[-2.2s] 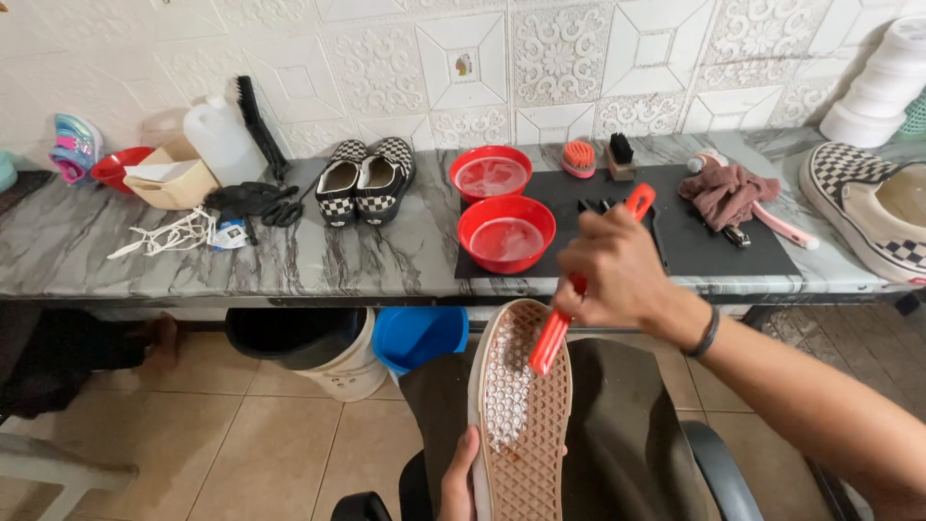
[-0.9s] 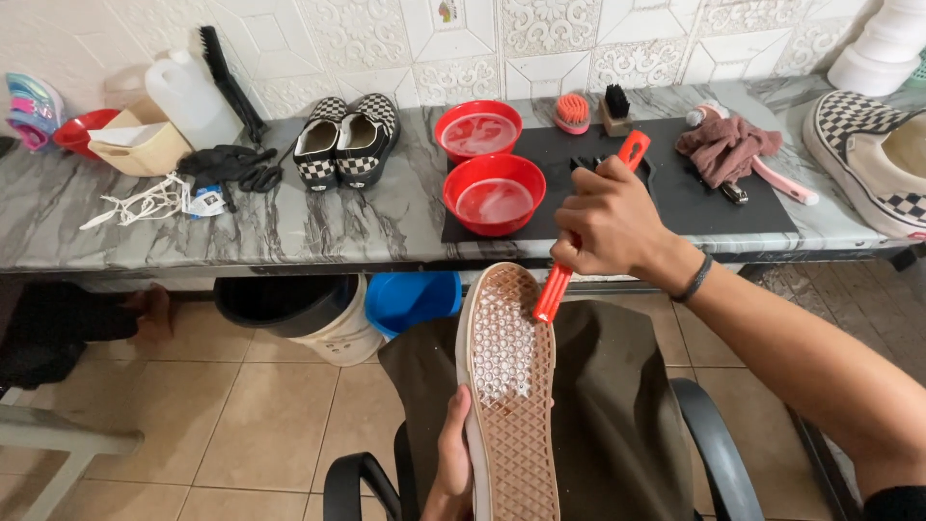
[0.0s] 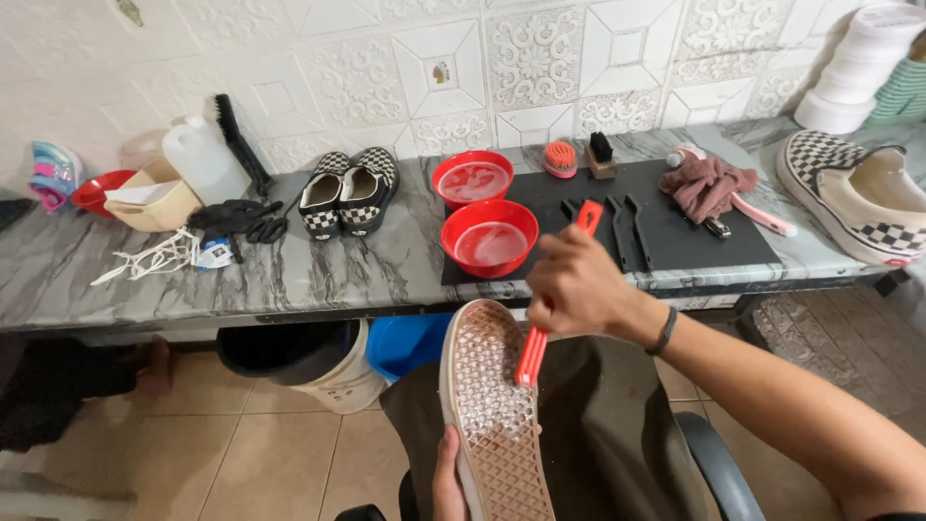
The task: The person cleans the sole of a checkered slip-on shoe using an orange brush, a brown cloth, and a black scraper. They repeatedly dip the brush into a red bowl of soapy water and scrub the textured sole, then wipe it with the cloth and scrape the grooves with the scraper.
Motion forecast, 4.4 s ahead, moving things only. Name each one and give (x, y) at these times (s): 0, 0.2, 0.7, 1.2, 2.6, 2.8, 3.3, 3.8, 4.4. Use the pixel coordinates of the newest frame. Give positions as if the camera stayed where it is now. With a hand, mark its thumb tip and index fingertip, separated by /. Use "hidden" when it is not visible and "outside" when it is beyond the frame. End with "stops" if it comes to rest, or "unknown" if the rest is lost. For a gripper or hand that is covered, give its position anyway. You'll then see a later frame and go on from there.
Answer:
checkered slip-on shoe with brown waffle sole: (496, 431) (476, 417) (474, 412) (482, 406) (510, 443) (509, 446) (512, 447) (509, 447) (527, 449)
orange long-handled brush: (558, 294) (604, 228) (569, 234) stops
pinkish-brown cloth: (708, 185) (708, 185) (708, 185) (749, 132) (554, 371) (537, 409) (544, 398) (539, 391) (538, 374)
left hand: (448, 424)/(508, 411) (425, 422)/(473, 412) (424, 417)/(469, 406) (434, 405)/(475, 392) (512, 427)/(512, 382) (497, 421)/(501, 380) (507, 423)/(516, 390) (503, 422)/(509, 384) (506, 425)/(521, 392)
right hand: (537, 302)/(563, 300) (599, 207)/(604, 247) (567, 216)/(577, 208) (794, 116)/(789, 122) (538, 426)/(529, 368) (527, 452)/(511, 403) (534, 443)/(511, 399) (541, 431)/(513, 400) (548, 367)/(538, 336)

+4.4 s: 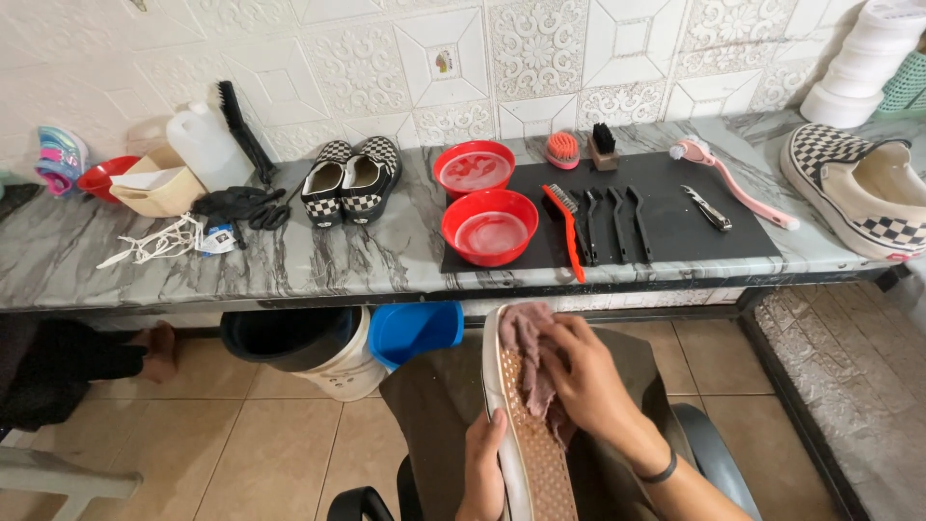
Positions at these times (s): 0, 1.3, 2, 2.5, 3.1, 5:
pinkish-brown cloth: (532, 355) (581, 369) (549, 333) (549, 358) (553, 364) (705, 188)
left hand: (502, 408)/(519, 376) (520, 415)/(535, 392) (528, 414)/(539, 378) stops
right hand: (545, 352)/(536, 322) (591, 359)/(575, 340) (557, 366)/(544, 337) (549, 372)/(536, 341) (554, 367)/(539, 321) (606, 214)/(620, 222)

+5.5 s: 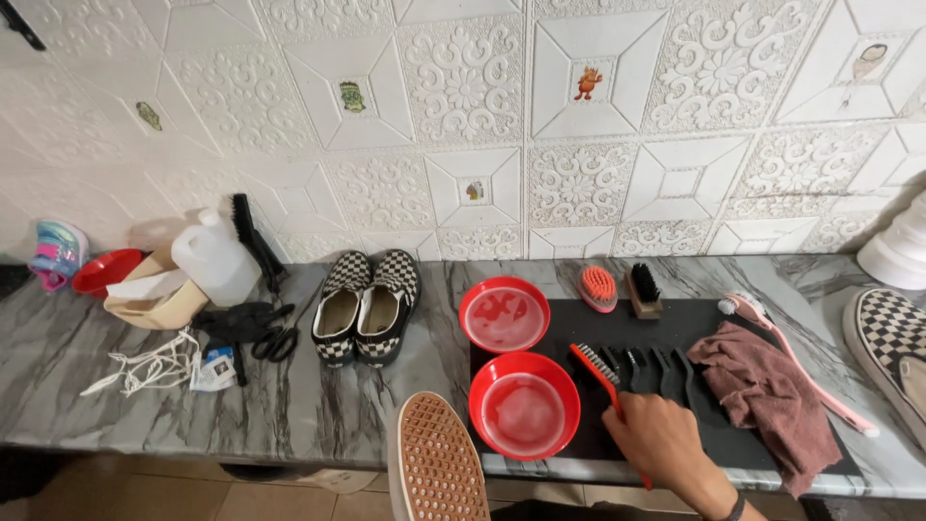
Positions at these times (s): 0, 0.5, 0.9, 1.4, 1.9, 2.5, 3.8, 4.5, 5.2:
orange long-handled brush: (613, 405) (656, 450) (608, 373) (541, 329) (565, 366) (564, 417) outside outside outside
right hand: (612, 408)/(630, 428) (653, 455)/(673, 471) (616, 370)/(618, 372) (535, 328)/(545, 314) (576, 377)/(570, 355) (557, 414)/(561, 401) outside outside outside

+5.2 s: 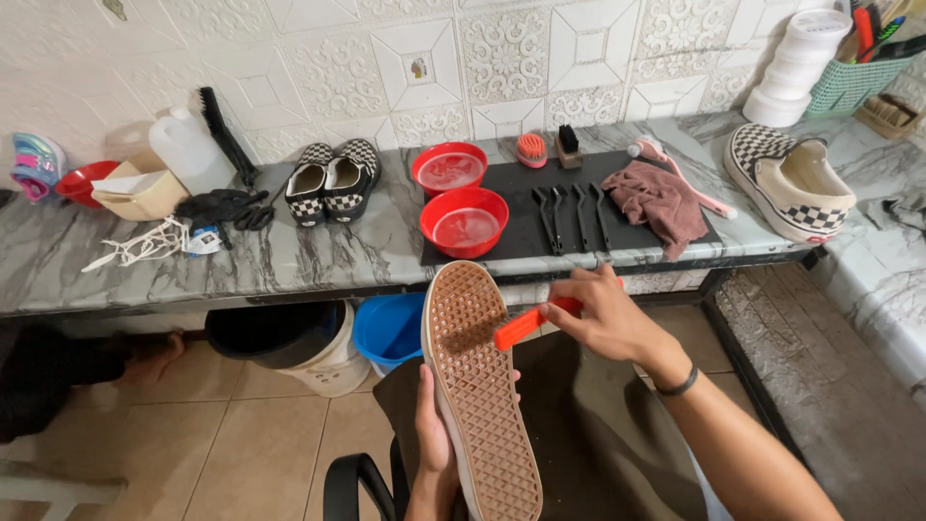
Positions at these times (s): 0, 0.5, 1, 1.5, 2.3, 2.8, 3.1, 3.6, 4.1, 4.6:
checkered slip-on shoe with brown waffle sole: (482, 391) (490, 394) (496, 395) (495, 397) (496, 397) (503, 400) (501, 405) (498, 402) (504, 400) (506, 401)
orange long-handled brush: (557, 308) (547, 303) (548, 294) (552, 295) (548, 340) (561, 282) (546, 316) (544, 280) (526, 334) (543, 297)
left hand: (421, 365)/(497, 357) (441, 369)/(491, 345) (446, 371)/(493, 350) (445, 368)/(500, 354) (442, 371)/(482, 343) (447, 371)/(523, 371) (448, 375)/(491, 354) (449, 372)/(507, 360) (458, 369)/(490, 354) (459, 365)/(502, 348)
right hand: (542, 308)/(557, 324) (517, 294)/(556, 303) (523, 282)/(561, 291) (524, 284)/(560, 292) (516, 334)/(552, 335) (538, 270)/(569, 277) (513, 307)/(549, 313) (519, 270)/(550, 284) (495, 329)/(528, 333) (521, 285)/(541, 298)

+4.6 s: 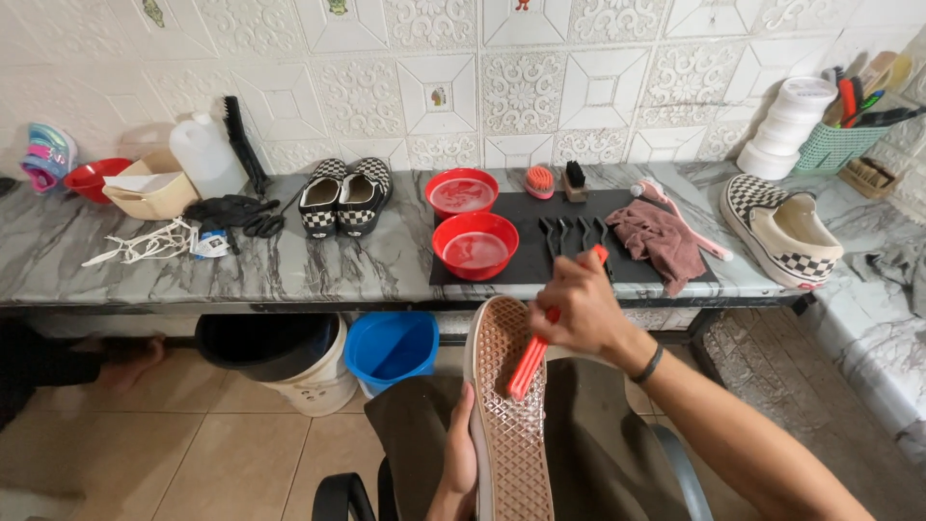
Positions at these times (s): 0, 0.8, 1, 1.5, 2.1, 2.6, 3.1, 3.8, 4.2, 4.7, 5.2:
checkered slip-on shoe with brown waffle sole: (511, 423) (480, 404) (475, 401) (461, 394) (442, 384) (471, 403) (495, 418) (503, 427) (506, 434) (499, 428) (498, 431)
orange long-handled brush: (554, 321) (550, 231) (535, 188) (501, 199) (518, 240) (541, 240) (515, 298) (491, 289) (492, 338) (506, 298) (495, 351)
left hand: (467, 383)/(508, 370) (440, 391)/(453, 392) unknown
right hand: (534, 308)/(552, 322) (524, 215)/(560, 236) (525, 187)/(535, 185) (508, 201)/(498, 190) (529, 244)/(515, 234) (556, 251)/(531, 232) (490, 305)/(519, 302) (472, 314)/(490, 308) (469, 347)/(488, 339) (483, 313)/(510, 309) (469, 347)/(493, 342)

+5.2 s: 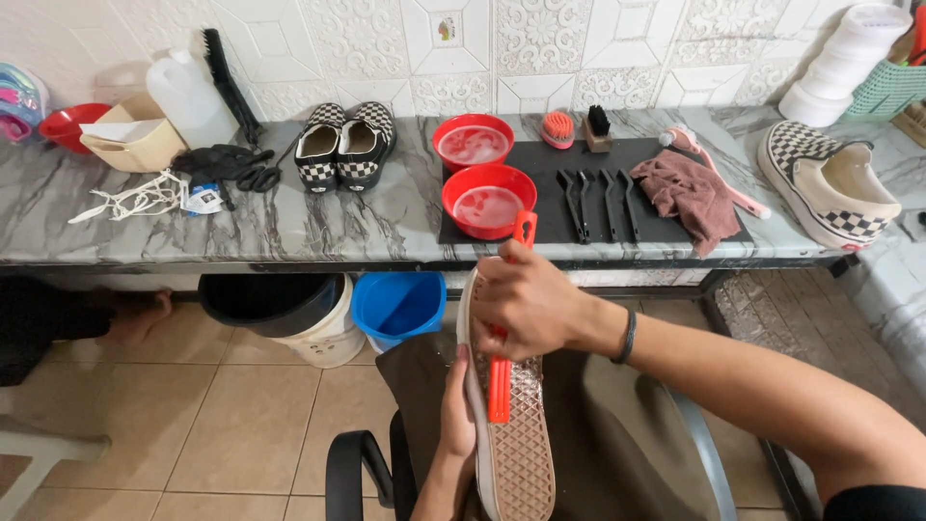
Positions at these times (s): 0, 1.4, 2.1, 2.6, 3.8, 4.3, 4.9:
checkered slip-on shoe with brown waffle sole: (509, 397) (505, 389) (506, 379) (467, 360) (450, 354) (462, 360) (472, 370)
orange long-handled brush: (508, 318) (563, 261) (590, 267) (575, 181) (540, 186) (529, 208) (534, 207)
left hand: (462, 353)/(484, 330) (454, 350)/(480, 328) (456, 348)/(485, 335) (415, 344)/(477, 332) (400, 340)/(445, 318) (412, 336)/(449, 311) (421, 343)/(462, 317)
right hand: (480, 314)/(505, 309) (538, 262)/(559, 266) (565, 261)/(589, 277) (567, 167)/(581, 176) (548, 187)/(539, 181) (550, 216)/(517, 202) (557, 216)/(532, 196)

